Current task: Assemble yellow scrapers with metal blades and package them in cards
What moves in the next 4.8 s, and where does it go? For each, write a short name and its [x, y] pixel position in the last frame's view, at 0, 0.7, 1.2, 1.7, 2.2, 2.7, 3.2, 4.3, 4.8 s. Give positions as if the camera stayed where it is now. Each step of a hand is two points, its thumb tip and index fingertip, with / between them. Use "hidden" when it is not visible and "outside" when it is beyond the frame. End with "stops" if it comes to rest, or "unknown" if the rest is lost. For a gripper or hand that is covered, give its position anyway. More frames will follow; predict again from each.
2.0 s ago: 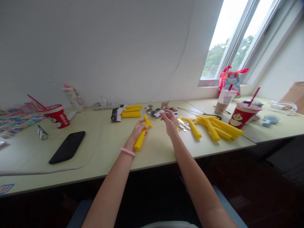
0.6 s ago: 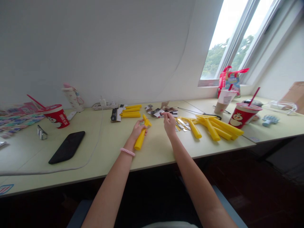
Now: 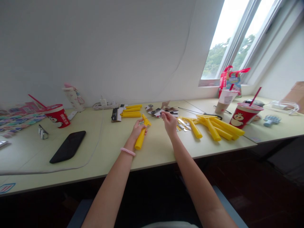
small screwdriver: [161, 117] [161, 117] [162, 117] [161, 117] [161, 117] [160, 118] [160, 118] [163, 118] [163, 124]
left hand: [147, 127]/[144, 120] [146, 126]/[144, 119] [148, 128]/[147, 120] [148, 127]/[146, 119] [148, 127]/[145, 119] [148, 127]/[145, 119] [149, 126]/[145, 119] [149, 128]/[147, 120] [143, 123]/[139, 116]
right hand: [163, 114]/[161, 113] [164, 114]/[163, 120] [163, 114]/[164, 116] [163, 114]/[164, 117] [162, 115]/[164, 119] [161, 117]/[162, 117] [162, 116]/[163, 117] [164, 113]/[163, 117] [163, 125]/[161, 124]

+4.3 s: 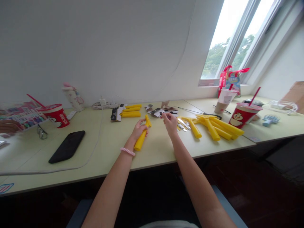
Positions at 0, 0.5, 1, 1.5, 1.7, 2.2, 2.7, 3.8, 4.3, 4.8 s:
yellow scraper with blade: [143, 136] [140, 130] [140, 129] [141, 126] [140, 123] [144, 122] [141, 121] [163, 136] [156, 123] [148, 115]
small screwdriver: [162, 118] [163, 124] stops
black and white packaging card: [158, 113] [158, 113] [157, 111] [153, 110] [157, 115] [155, 127] [152, 121] [151, 123] [146, 118] [134, 115]
left hand: [149, 128]/[147, 120] [143, 123]/[139, 116] [142, 122]/[138, 116] [139, 118]/[139, 116] [135, 117]/[137, 115] [142, 117]/[140, 117] [140, 117]/[133, 113] [149, 122]/[150, 117] [145, 122]/[144, 116] [133, 119]/[133, 115]
right hand: [164, 113]/[163, 117] [163, 125]/[161, 124] [155, 118]/[156, 115] [161, 112]/[160, 112] [166, 113]/[165, 117] [160, 119]/[159, 122] [160, 119]/[158, 120] [157, 124]/[157, 119] [161, 130]/[160, 121] [169, 121]/[166, 116]

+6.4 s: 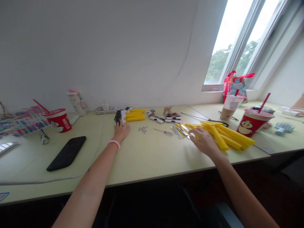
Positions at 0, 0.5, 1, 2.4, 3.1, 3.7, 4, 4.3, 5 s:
yellow scraper handle: [195, 129] [191, 126] [154, 132] [149, 144] [151, 150] stops
metal scraper blade: [176, 132] [176, 132] [176, 132] [175, 121] [169, 122] [172, 128] [169, 130] [168, 131] [161, 131]
left hand: [129, 126]/[127, 123] [147, 126]/[146, 120] [133, 125]/[146, 122] [145, 126]/[148, 127] [157, 131]/[157, 134] [159, 132]/[158, 135] [160, 133]/[159, 135] [162, 134]/[161, 135] [162, 134]/[164, 136]
right hand: [190, 136]/[188, 133] [191, 129]/[191, 124] [162, 135]/[156, 131] [175, 120]/[174, 120] [173, 120]/[173, 120] [172, 121]/[172, 123] [167, 121]/[170, 123] [165, 124]/[168, 124] [161, 129]/[158, 124]

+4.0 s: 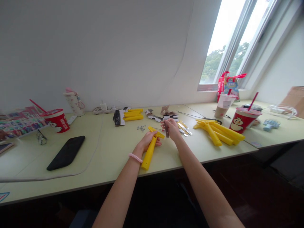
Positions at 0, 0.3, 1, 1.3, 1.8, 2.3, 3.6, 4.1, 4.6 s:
metal scraper blade: [167, 129] [166, 129] [159, 129] [160, 131] [158, 130] [152, 129] stops
left hand: [158, 131]/[157, 133] [160, 132]/[159, 133] [160, 132]/[162, 134] [161, 133]/[161, 133] [157, 129]/[160, 131] [147, 125]/[147, 129] [150, 127]/[150, 130] stops
right hand: [165, 120]/[168, 121] [162, 122]/[166, 122] [159, 128]/[156, 122] [157, 129]/[156, 126] [157, 128]/[155, 126] [157, 126]/[155, 128] [156, 129]/[155, 132] [178, 124]/[178, 121] [177, 126]/[176, 125]

